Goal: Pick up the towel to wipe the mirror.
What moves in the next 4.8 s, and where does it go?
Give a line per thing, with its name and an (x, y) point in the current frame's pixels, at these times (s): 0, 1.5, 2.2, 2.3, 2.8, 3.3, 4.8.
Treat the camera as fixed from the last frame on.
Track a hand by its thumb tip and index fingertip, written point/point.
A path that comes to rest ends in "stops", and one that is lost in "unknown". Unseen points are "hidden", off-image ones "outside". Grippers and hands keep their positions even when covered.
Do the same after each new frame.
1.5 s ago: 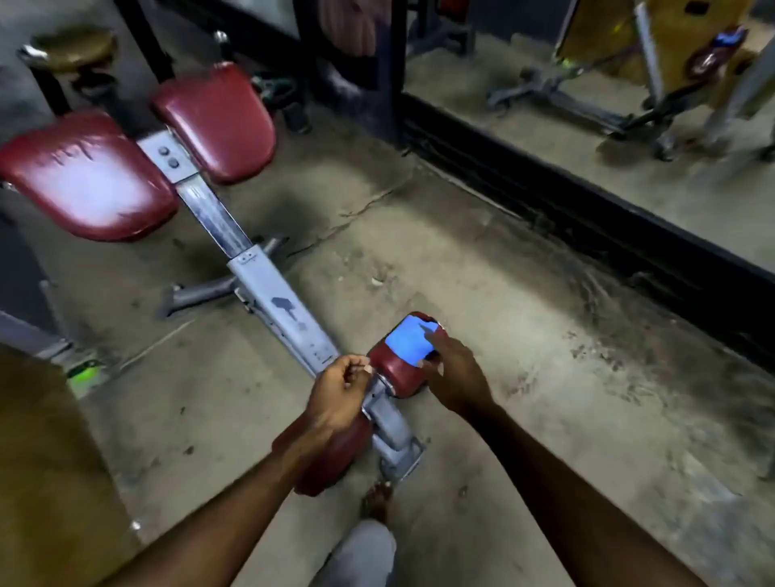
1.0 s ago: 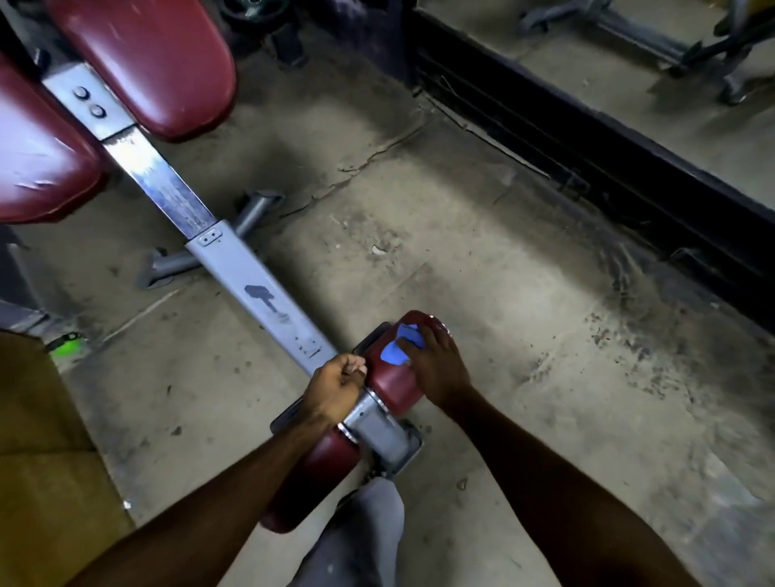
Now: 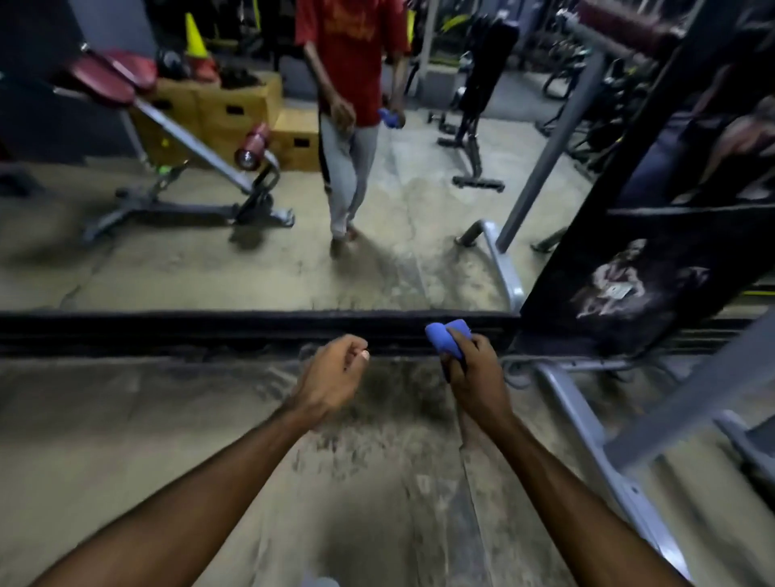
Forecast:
folded blue towel: (449, 339) outside outside outside outside outside outside
left hand: (366, 352)/(368, 349) outside outside outside outside outside outside
right hand: (447, 355)/(447, 336) outside outside outside outside outside outside

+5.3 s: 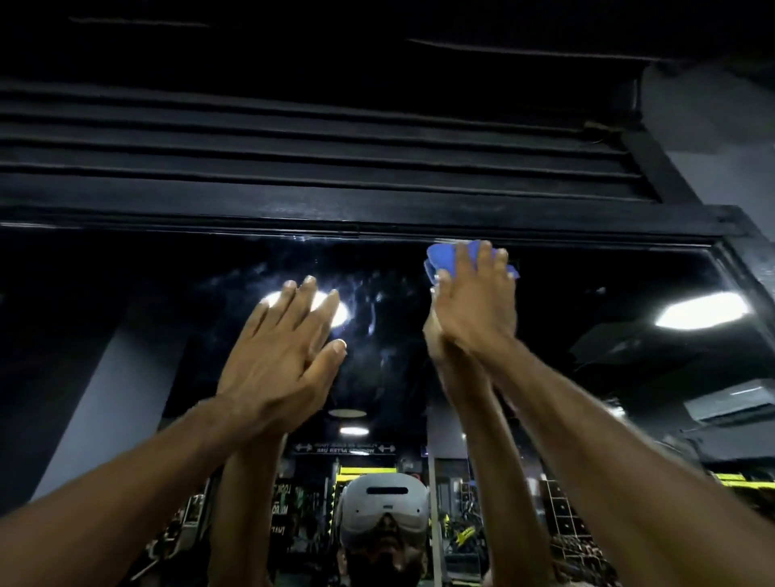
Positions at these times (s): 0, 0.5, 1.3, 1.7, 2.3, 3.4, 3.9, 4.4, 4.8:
folded blue towel: (467, 265) (464, 263) (329, 364) (296, 362) (267, 312) (271, 304) (196, 273) (112, 302) outside
left hand: (334, 341)/(333, 285) (277, 335)/(272, 277) (237, 381)/(248, 319) (200, 351)/(205, 288) (126, 313)/(140, 256) (37, 344)/(65, 283) outside outside outside
right hand: (444, 275)/(462, 245) (444, 270)/(465, 244) (322, 394)/(319, 340) (274, 394)/(282, 335) (259, 337)/(269, 290) (252, 319)/(282, 279) (174, 283)/(216, 249) (98, 318)/(131, 276) outside

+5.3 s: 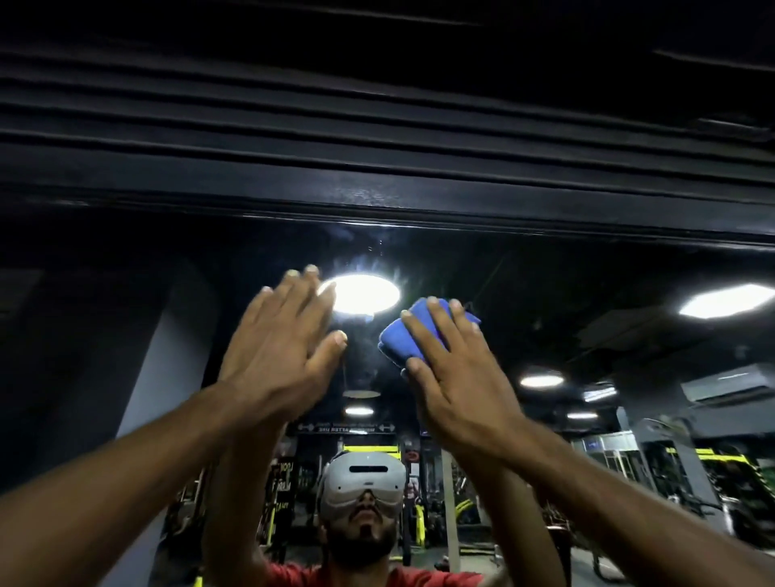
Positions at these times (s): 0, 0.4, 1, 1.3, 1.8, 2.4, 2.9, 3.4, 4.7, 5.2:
folded blue towel: (424, 333) (361, 275) (328, 280) (491, 295) (385, 268) (357, 239) (386, 296) (277, 250) (51, 354) outside
left hand: (339, 334)/(332, 277) (306, 317)/(310, 265) (244, 312)/(251, 256) (256, 356)/(268, 293) (182, 318)/(195, 262) (131, 299)/(143, 245) (103, 355)/(128, 291) (46, 294)/(61, 240) outside outside
right hand: (414, 354)/(412, 305) (341, 296)/(345, 252) (308, 302)/(311, 257) (480, 304)/(501, 277) (365, 280)/(391, 249) (332, 249)/(362, 223) (367, 303)/(395, 278) (259, 262)/(287, 232) (21, 386)/(50, 324) outside

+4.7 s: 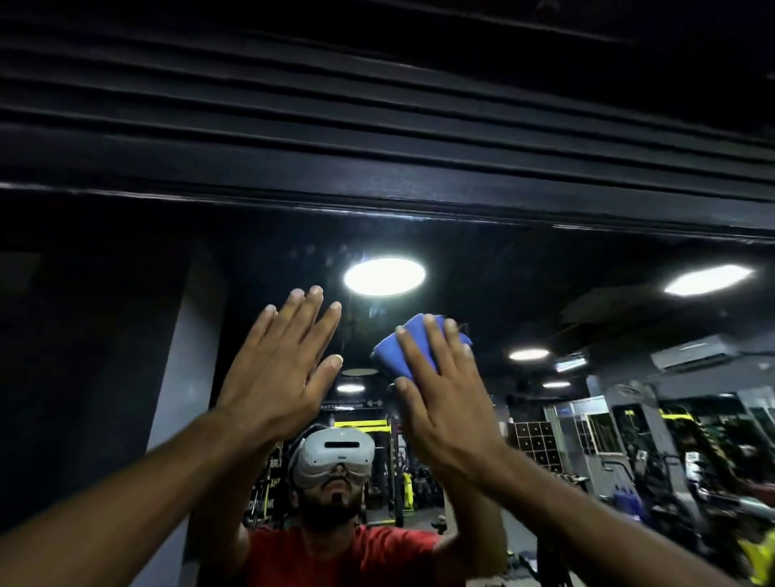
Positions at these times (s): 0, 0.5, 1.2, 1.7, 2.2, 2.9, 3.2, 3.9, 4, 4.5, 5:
folded blue towel: (418, 346) (336, 280) (325, 329) (311, 332) (227, 310) (260, 304) (189, 347) (87, 329) (162, 270) (42, 377) (100, 216)
left hand: (335, 356)/(333, 298) (247, 298)/(242, 244) (217, 326)/(218, 266) (209, 316)/(205, 257) (134, 272)/(133, 218) (58, 363)/(74, 295) (36, 344)/(48, 275) outside outside outside outside
right hand: (400, 373)/(405, 321) (323, 302)/(325, 257) (323, 355)/(314, 309) (299, 354)/(304, 304) (217, 334)/(218, 286) (247, 325)/(265, 284) (161, 374)/(190, 319) (73, 361)/(81, 312) (138, 286)/(169, 249) (16, 422)/(36, 362) (63, 228)/(101, 195)

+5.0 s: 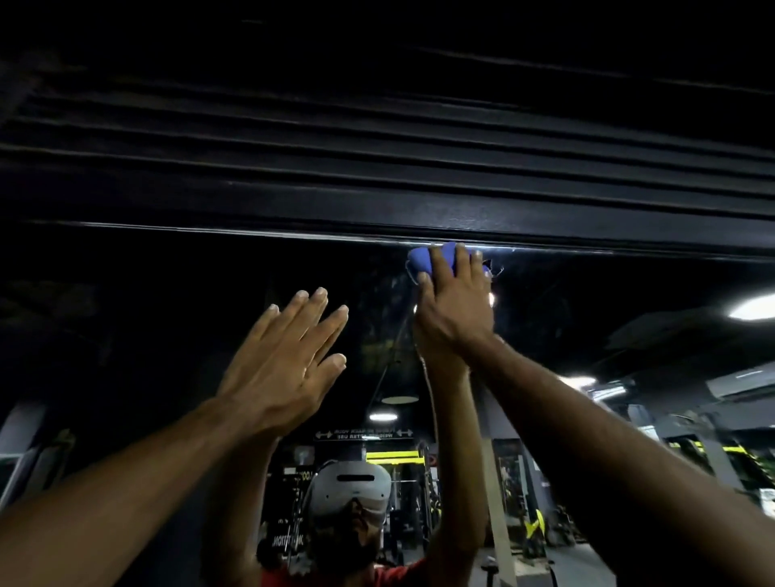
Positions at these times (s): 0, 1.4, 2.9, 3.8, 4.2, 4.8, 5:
folded blue towel: (446, 263) (395, 261) (316, 315) (162, 291) (73, 357) (49, 303) (120, 354)
left hand: (337, 354)/(339, 298) (199, 315)/(199, 259) (94, 366)/(107, 306) (14, 300)/(27, 249) outside outside outside
right hand: (424, 273)/(436, 244) (368, 269)/(393, 244) (294, 329)/(315, 295) (143, 308)/(161, 269) (36, 391)/(76, 331) (25, 328)/(55, 285) (87, 376)/(133, 328)

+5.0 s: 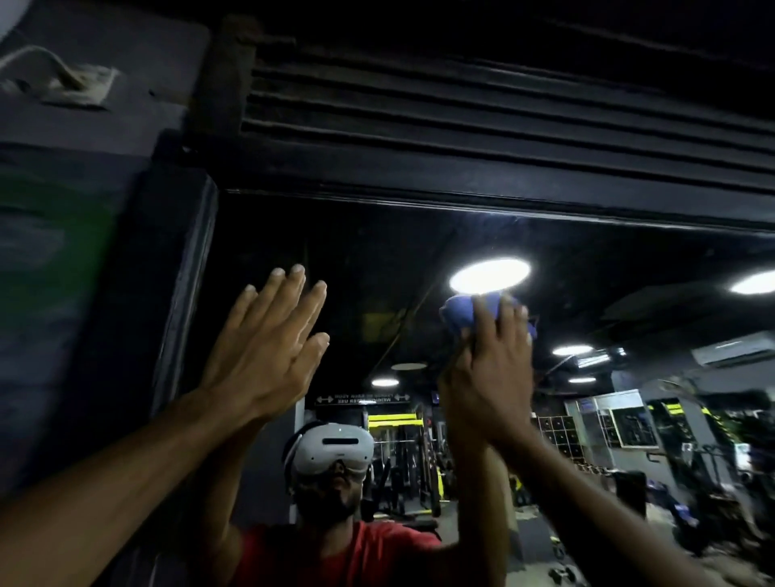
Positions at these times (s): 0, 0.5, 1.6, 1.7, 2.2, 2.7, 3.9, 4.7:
folded blue towel: (484, 316) (416, 216) (257, 207) (229, 239) (268, 283) (319, 406) (523, 379) (614, 295)
left hand: (320, 335)/(315, 277) (255, 294)/(257, 246) (155, 267)/(173, 214) (147, 287)/(174, 231) (171, 338)/(196, 274) (235, 378)/(250, 311) (461, 399)/(452, 334) (572, 393)/(547, 329)
right hand: (465, 333)/(477, 294) (390, 227)/(409, 200) (229, 229)/(237, 190) (207, 269)/(216, 227) (254, 308)/(260, 265) (311, 448)/(296, 393) (521, 415)/(496, 370) (612, 307)/(598, 276)

